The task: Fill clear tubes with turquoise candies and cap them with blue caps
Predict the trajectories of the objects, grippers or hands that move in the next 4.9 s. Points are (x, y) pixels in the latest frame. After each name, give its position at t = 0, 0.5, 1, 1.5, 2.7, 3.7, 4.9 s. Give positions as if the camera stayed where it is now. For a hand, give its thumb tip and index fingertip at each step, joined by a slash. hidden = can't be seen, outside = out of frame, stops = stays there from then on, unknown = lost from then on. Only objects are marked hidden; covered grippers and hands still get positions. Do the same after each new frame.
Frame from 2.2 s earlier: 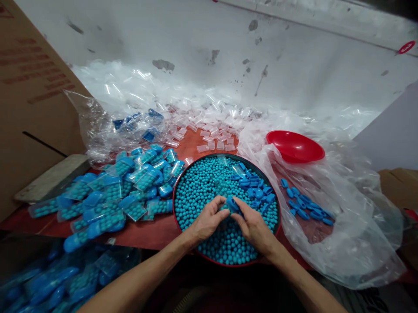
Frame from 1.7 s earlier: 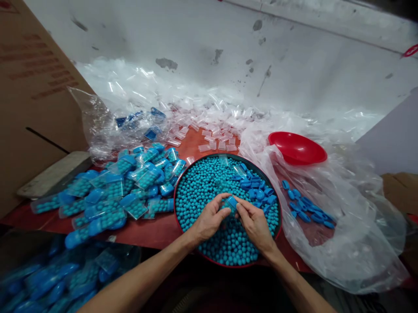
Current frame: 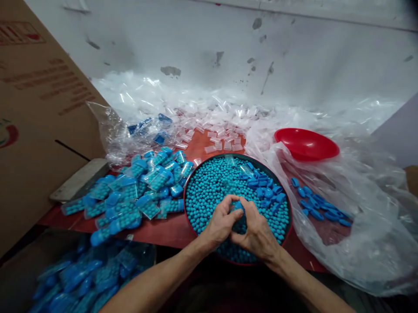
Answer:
clear candy tube: (237, 219) (192, 196) hidden hidden hidden hidden hidden
blue cap: (238, 206) (198, 188) hidden hidden hidden hidden hidden
clear candy tube: hidden hidden (232, 193) (233, 202) (225, 209) (230, 209) (232, 212)
blue cap: hidden hidden hidden hidden (261, 190) (236, 198) (237, 203)
left hand: (245, 211)/(243, 204) (201, 193)/(200, 184) (198, 191)/(200, 184) (233, 205)/(233, 200) (230, 200)/(230, 197) (237, 206)/(237, 198) (240, 210)/(240, 200)
right hand: (231, 227)/(238, 199) (248, 208)/(248, 191) (237, 200)/(234, 195) (239, 209)/(235, 203) (263, 193)/(258, 188) (244, 203)/(237, 195) (246, 198)/(253, 192)

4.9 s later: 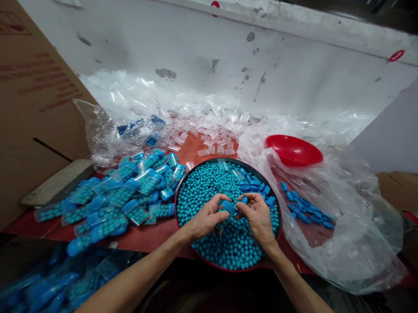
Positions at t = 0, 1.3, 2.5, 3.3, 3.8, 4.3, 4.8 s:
clear candy tube: (223, 216) (137, 183) hidden hidden hidden hidden hidden
blue cap: (228, 207) (147, 180) hidden hidden hidden hidden hidden
clear candy tube: hidden (226, 199) (229, 205) (215, 203) (223, 214) (223, 212) (226, 209)
blue cap: hidden hidden hidden hidden hidden (243, 192) (229, 201)
left hand: (231, 214)/(231, 204) (143, 184)/(141, 173) (227, 204)/(226, 204) (220, 198)/(217, 199) (230, 209)/(227, 206) (227, 207)/(228, 203) (230, 210)/(230, 203)
right hand: (237, 201)/(244, 196) (235, 201)/(233, 196) (230, 211)/(228, 205) (238, 240)/(233, 235) (251, 198)/(247, 200) (241, 198)/(241, 194) (233, 205)/(225, 196)

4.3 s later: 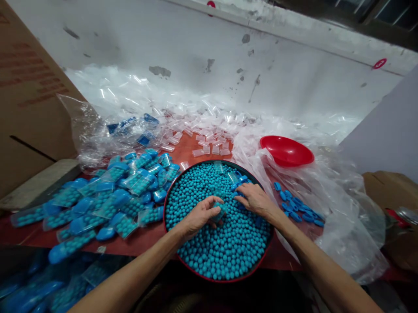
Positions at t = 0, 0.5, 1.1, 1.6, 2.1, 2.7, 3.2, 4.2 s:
clear candy tube: (217, 213) (220, 210) (217, 213) (219, 218) (218, 217) (222, 216) (218, 225) hidden
blue cap: (238, 193) (224, 202) (221, 205) (223, 210) (222, 206) (223, 203) (217, 211) hidden
left hand: (222, 208)/(223, 204) (224, 211)/(225, 204) (224, 212)/(224, 199) (226, 216)/(228, 202) (223, 210)/(222, 201) (227, 211)/(228, 194) (228, 218)/(227, 214) (215, 201)/(217, 189)
right hand: (236, 199)/(236, 195) (228, 206)/(220, 197) (228, 212)/(223, 214) (232, 216)/(228, 220) (235, 209)/(232, 198) (214, 231)/(226, 194) (211, 242)/(218, 203) (221, 204)/(219, 200)

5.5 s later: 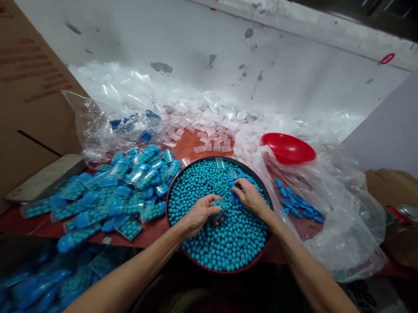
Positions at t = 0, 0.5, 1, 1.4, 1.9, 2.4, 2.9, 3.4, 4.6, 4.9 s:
clear candy tube: (219, 209) (218, 209) (221, 208) (220, 209) (220, 210) (219, 211) (220, 211) (221, 212) (224, 215) (223, 218)
blue cap: (235, 192) (240, 190) (228, 201) (224, 200) (225, 202) (223, 203) (223, 204) (224, 205) stops
left hand: (224, 209)/(223, 201) (223, 208)/(222, 200) (224, 211)/(225, 198) (225, 210)/(226, 195) (227, 216)/(228, 199) (227, 219)/(227, 197) (229, 220)/(227, 198) (231, 221)/(226, 200) (232, 218)/(231, 201) (231, 217)/(229, 204)
right hand: (236, 188)/(234, 187) (242, 184)/(240, 184) (233, 200)/(228, 196) (231, 203)/(225, 203) (231, 203)/(229, 207) (228, 203)/(227, 206) (231, 207)/(227, 207) (233, 208)/(231, 208) (235, 214)/(231, 209) (242, 204)/(243, 191)

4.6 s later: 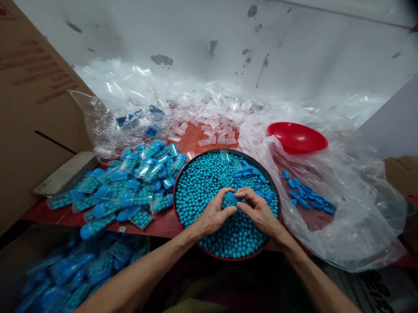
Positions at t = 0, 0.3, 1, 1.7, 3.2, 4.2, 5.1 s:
clear candy tube: (228, 205) (227, 208) (230, 213) (138, 165) hidden hidden hidden
clear candy tube: hidden hidden hidden (224, 173) (221, 202) (211, 199) (217, 199)
blue cap: hidden hidden hidden hidden (239, 187) (224, 204) (221, 191)
left hand: (236, 208)/(235, 192) (235, 208)/(233, 195) (236, 204)/(235, 196) (143, 166)/(137, 151) (228, 201)/(226, 197) (215, 194)/(214, 190) (224, 202)/(221, 185)
right hand: (239, 205)/(235, 199) (245, 194)/(246, 182) (225, 221)/(230, 193) (224, 189)/(218, 176) (234, 192)/(236, 189) (244, 208)/(221, 200) (228, 195)/(220, 191)

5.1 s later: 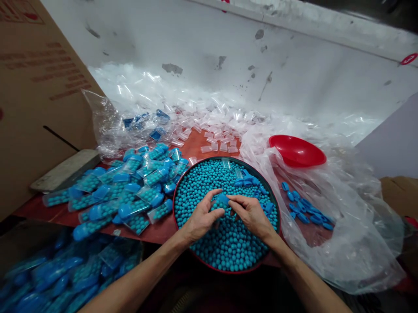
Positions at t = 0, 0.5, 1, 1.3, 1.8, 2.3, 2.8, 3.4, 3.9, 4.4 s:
clear candy tube: (219, 207) (219, 211) (223, 209) (225, 214) (216, 221) hidden hidden hidden hidden hidden
blue cap: (223, 199) (221, 202) (226, 202) (228, 203) (218, 209) hidden hidden hidden hidden hidden
pile of capped candy tubes: (124, 188) (124, 188) (124, 188) (124, 188) (124, 188) (124, 188) (124, 188) (120, 186) (116, 185) (114, 183)
left hand: (226, 210)/(223, 193) (226, 209)/(224, 201) (229, 214)/(229, 195) (232, 210)/(231, 199) (226, 213)/(227, 210) unknown
right hand: (230, 203)/(222, 198) (232, 216)/(222, 205) (228, 215)/(228, 195) (216, 236)/(228, 197) (208, 238)/(223, 202) (235, 184)/(238, 172) (240, 199)/(240, 196) (154, 184)/(147, 177) (201, 169)/(195, 166) (220, 168)/(221, 163)

